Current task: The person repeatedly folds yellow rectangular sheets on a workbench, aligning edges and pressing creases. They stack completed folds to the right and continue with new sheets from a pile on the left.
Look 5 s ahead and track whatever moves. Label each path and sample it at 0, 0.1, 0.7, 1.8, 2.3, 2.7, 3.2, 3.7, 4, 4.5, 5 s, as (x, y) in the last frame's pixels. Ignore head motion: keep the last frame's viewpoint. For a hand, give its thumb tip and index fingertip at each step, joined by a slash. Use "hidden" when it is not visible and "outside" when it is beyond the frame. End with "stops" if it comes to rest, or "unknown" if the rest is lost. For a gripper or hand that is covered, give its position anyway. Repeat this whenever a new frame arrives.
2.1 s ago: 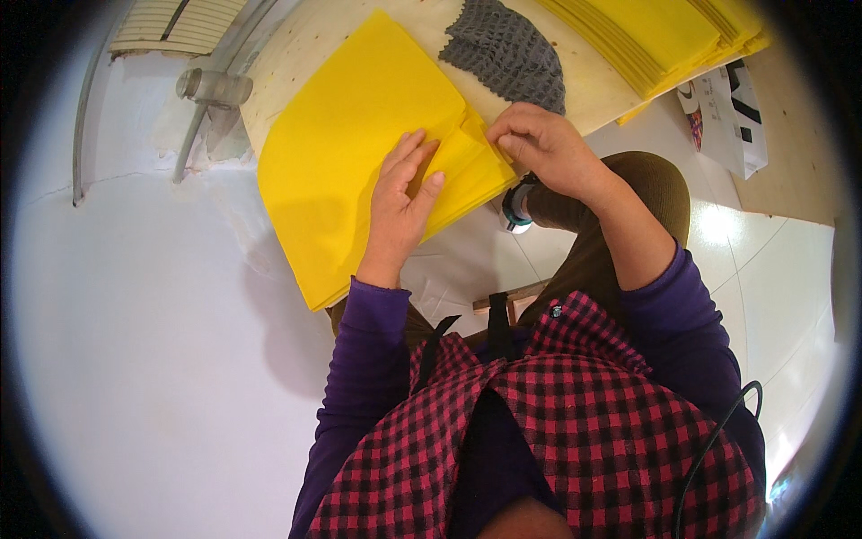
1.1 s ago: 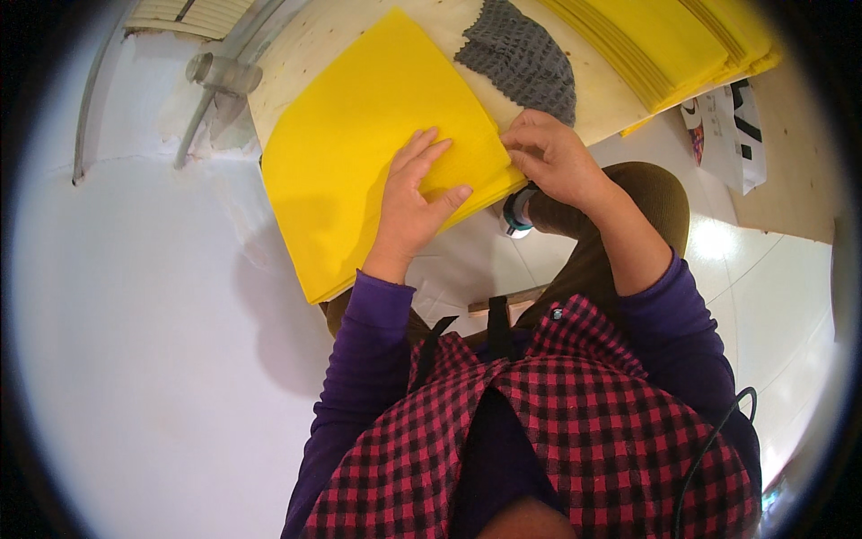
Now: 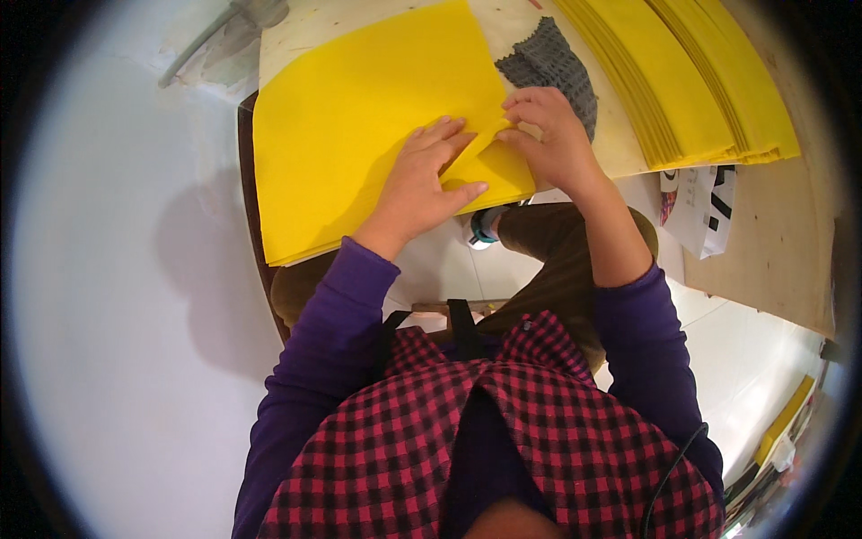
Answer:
bunch of yellow sheets: (377, 128) (378, 127) (391, 115) (389, 124) (391, 125) (394, 124) (392, 122) (393, 123) (394, 124) (388, 122) (375, 119)
left hand: (477, 184)/(468, 134) (475, 182)/(466, 133) (449, 158)/(458, 133) (445, 155)/(448, 141) (451, 159)/(451, 136) (464, 179)/(466, 139) (449, 163)/(459, 134) (455, 164)/(460, 133) (465, 187)/(468, 141) (453, 180)/(465, 138) (334, 216)/(342, 175)
right hand: (505, 135)/(510, 115) (502, 131)/(507, 113) (567, 108)/(567, 95) (516, 161)/(519, 157) (514, 156)/(519, 153) (510, 146)/(516, 143) (519, 152)/(521, 143) (510, 161)/(512, 152) (508, 153)/(515, 142) (512, 140)/(494, 106) (500, 135)/(489, 119)

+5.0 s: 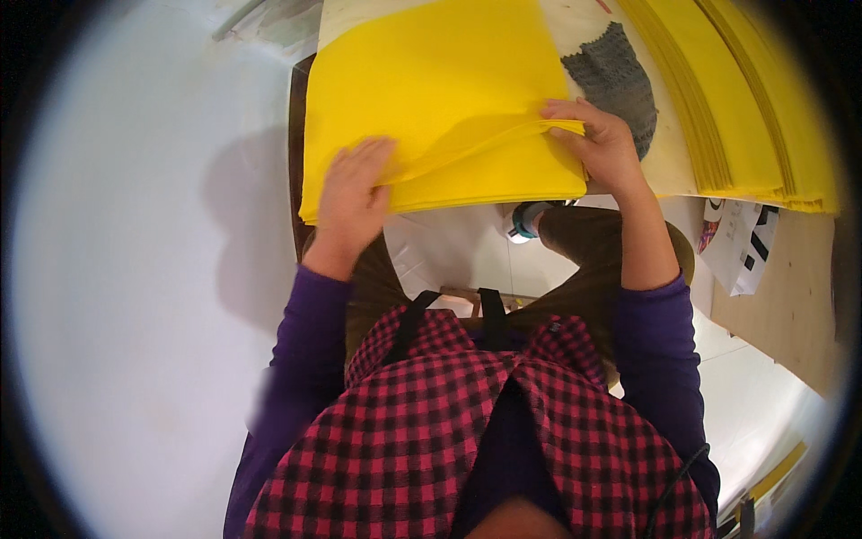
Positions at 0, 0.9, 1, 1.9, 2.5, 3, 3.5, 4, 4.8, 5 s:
bunch of yellow sheets: (434, 94) (414, 87) (413, 86) (410, 85) (412, 87) (406, 83) (412, 86) (409, 81) (432, 77) (428, 76)
left hand: (379, 184)/(393, 145) (310, 145)/(313, 134) (311, 148)/(311, 130) (308, 152)/(290, 127) (309, 146)/(295, 123) (294, 132)/(284, 110) (296, 138)/(286, 121) (303, 139)/(278, 110) (320, 144)/(299, 114) (322, 144)/(301, 113)
right hand: (556, 131)/(548, 113) (581, 97)/(578, 92) (585, 96)/(582, 91) (581, 96)/(578, 90) (572, 101)/(582, 74) (579, 95)/(587, 66) (575, 98)/(583, 70) (578, 96)/(586, 71) (584, 78)/(594, 60) (481, 100)/(485, 56)

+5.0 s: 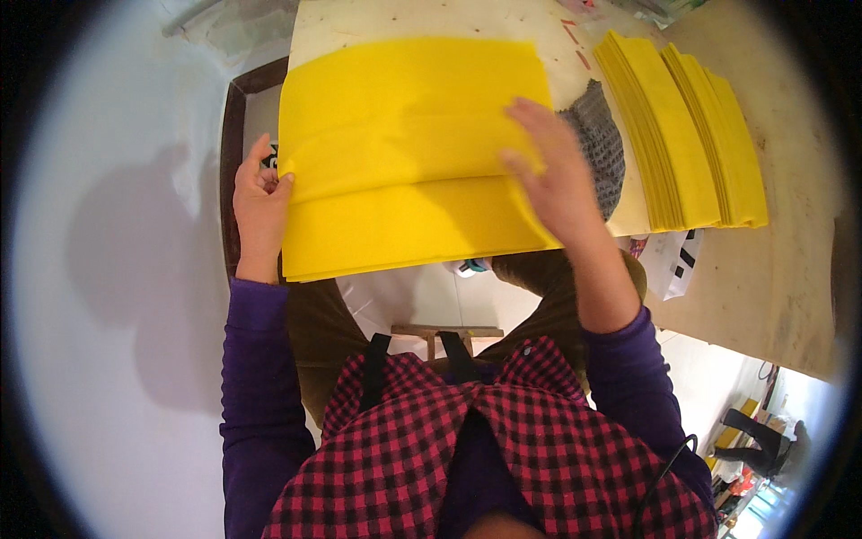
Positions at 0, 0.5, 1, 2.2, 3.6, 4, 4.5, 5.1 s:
bunch of yellow sheets: (418, 113) (414, 115) (416, 111) (430, 106) (422, 108) (421, 112) (422, 112) (420, 134)
left hand: (289, 178)/(268, 139) (290, 176)/(267, 138) (274, 166)/(256, 131) (397, 152)/(381, 113) (259, 153)/(272, 151) (283, 91)/(292, 93) (290, 89)/(296, 79) (289, 133)/(294, 129)
right hand: (501, 156)/(511, 113) (390, 182)/(415, 121) (487, 155)/(526, 113) (487, 167)/(519, 121) (565, 135)/(554, 154) (547, 82)/(554, 97) (535, 69)/(537, 71) (546, 114)/(549, 108)

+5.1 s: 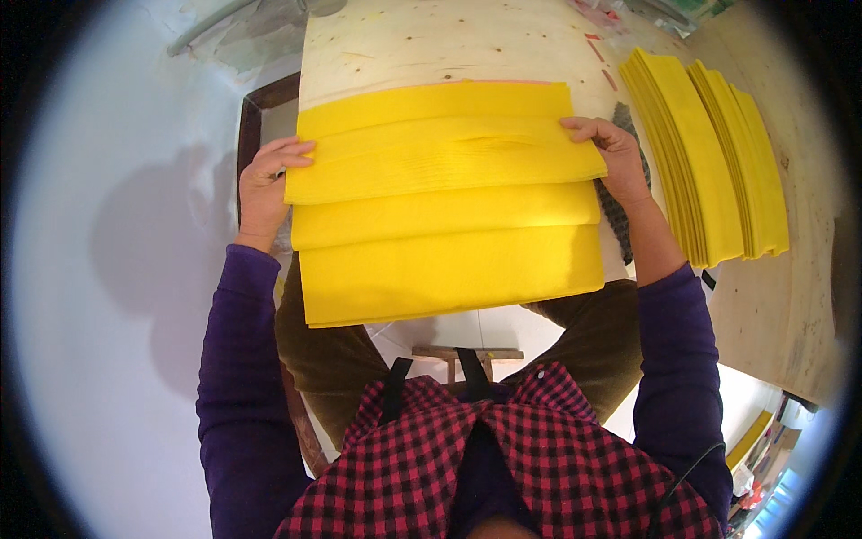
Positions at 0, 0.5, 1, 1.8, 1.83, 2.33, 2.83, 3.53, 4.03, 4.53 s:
left hand: (304, 167)/(309, 163) (300, 118)/(315, 98) (405, 159)/(404, 117) (409, 163)/(406, 122) (409, 163)/(406, 123) (402, 166)/(387, 124) (360, 157)/(316, 131) (358, 154)/(312, 130) (340, 153)/(301, 130) (437, 131)/(421, 98)
right hand: (573, 145)/(575, 139) (571, 145)/(577, 145) (583, 137)/(571, 128) (424, 158)/(446, 113) (415, 159)/(439, 113) (434, 157)/(471, 110) (509, 143)/(555, 112) (486, 141)/(543, 102) (464, 139)/(514, 104) unknown

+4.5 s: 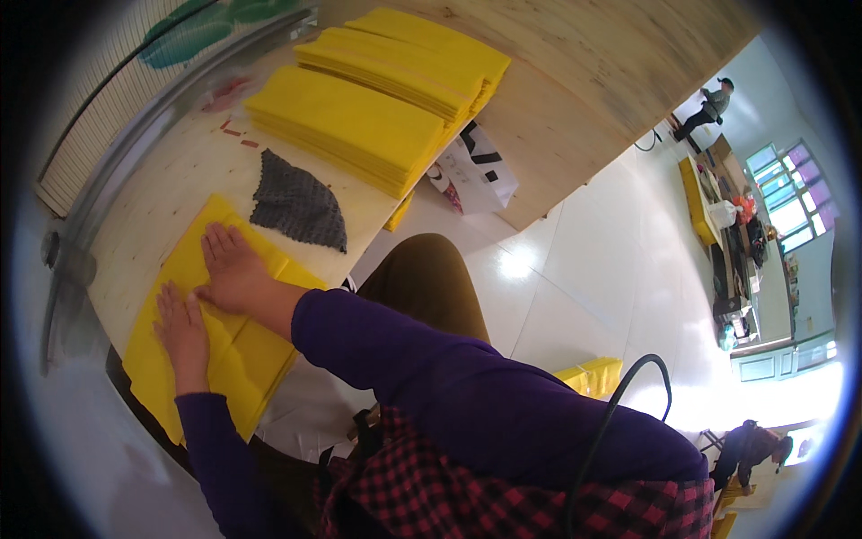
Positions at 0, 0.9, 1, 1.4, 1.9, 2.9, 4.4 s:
bunch of yellow sheets: (213, 307) (208, 308) (208, 308) (205, 312) (201, 315) (199, 325) (320, 258)
left hand: (189, 302)/(169, 289) (159, 367)/(135, 375) (159, 367)/(135, 375) unknown

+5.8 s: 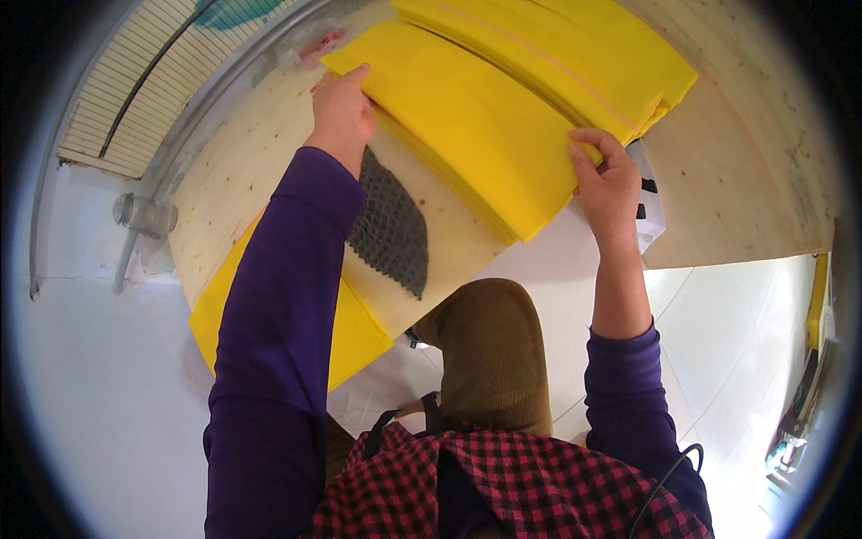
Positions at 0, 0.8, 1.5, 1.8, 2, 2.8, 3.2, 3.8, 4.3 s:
bunch of yellow sheets: (465, 124) (451, 105) stops
left hand: (364, 59)/(349, 56) (246, 239)/(236, 206) (237, 416)/(224, 399) (238, 428)/(227, 410) (227, 420)/(222, 403) (239, 418)/(235, 410) (232, 363)/(228, 355) (240, 380)/(235, 373) (245, 397)/(241, 388)
right hand: (573, 148)/(573, 138) (559, 213)/(562, 245) (483, 267)/(490, 283) (400, 293)/(395, 284) (376, 298)/(378, 259) (356, 303)/(356, 291) (315, 265)/(316, 248) (336, 279)/(332, 265) (345, 307)/(340, 290)

